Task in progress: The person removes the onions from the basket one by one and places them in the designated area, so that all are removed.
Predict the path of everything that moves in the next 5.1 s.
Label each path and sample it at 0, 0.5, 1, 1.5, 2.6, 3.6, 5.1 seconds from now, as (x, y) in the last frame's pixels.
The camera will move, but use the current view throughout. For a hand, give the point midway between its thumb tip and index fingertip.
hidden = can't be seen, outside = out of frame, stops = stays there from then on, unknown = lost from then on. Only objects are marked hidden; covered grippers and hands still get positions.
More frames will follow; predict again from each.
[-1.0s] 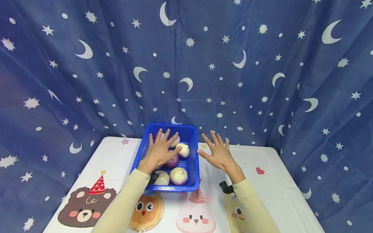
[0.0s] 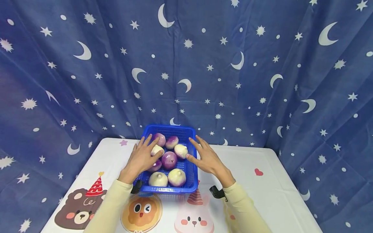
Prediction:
white and purple peeled onion: (177, 177) (177, 177) (177, 177) (177, 177) (175, 177) (175, 174) (203, 150)
left hand: (160, 144) (147, 145) (139, 149) (136, 156) stops
right hand: (187, 147) (181, 154) (176, 161) (170, 169) (172, 178) (172, 174) (202, 150)

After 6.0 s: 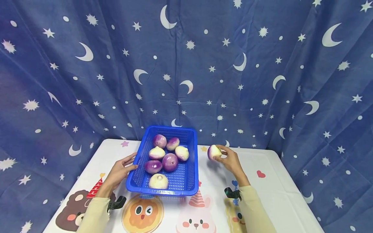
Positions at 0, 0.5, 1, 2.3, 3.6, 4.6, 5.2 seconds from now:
right hand: (215, 151) (213, 153) (213, 152) (213, 144) (184, 146) (164, 170) (159, 177)

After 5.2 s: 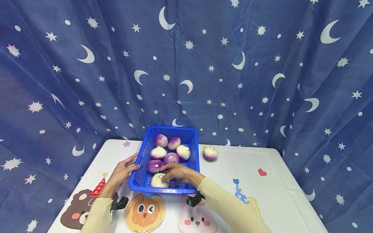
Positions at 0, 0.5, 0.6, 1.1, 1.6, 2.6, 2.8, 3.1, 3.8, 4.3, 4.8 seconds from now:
mostly white peeled onion: (160, 181) (160, 181) (161, 181) (161, 180) (158, 173) (175, 159) (183, 156) (190, 155) (210, 156) (221, 153) (225, 152)
right hand: (160, 176) (159, 179) (160, 178) (160, 176) (158, 169) (177, 154) (184, 152) (193, 152) (212, 152) (224, 149) (228, 148)

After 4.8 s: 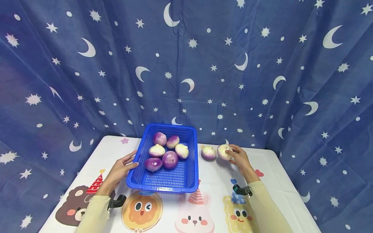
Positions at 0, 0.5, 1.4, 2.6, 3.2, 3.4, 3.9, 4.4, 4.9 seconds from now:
right hand: (227, 148) (226, 149) (230, 149) (216, 139) (200, 141) (194, 142) (182, 145) (174, 148) (170, 150)

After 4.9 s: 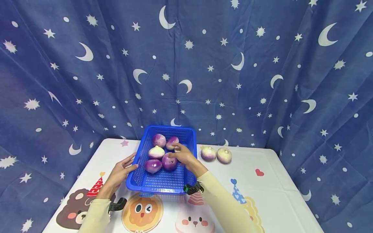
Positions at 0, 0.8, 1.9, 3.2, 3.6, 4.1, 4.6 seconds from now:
purple peeled onion: (169, 161) (169, 161) (168, 158) (171, 154) (174, 155) (184, 154) (193, 156)
right hand: (169, 151) (167, 154) (166, 156) (170, 151) (174, 152) (185, 152) (195, 153)

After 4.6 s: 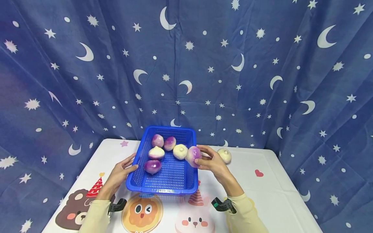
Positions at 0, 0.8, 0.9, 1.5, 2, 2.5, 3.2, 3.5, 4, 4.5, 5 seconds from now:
purple peeled onion: (194, 157) (204, 161) (205, 162) (209, 165) (210, 166) (210, 168) (209, 167) stops
right hand: (195, 154) (206, 158) (207, 159) (211, 161) (211, 162) (210, 165) (209, 164) (211, 165) (215, 161) (216, 152) (210, 149)

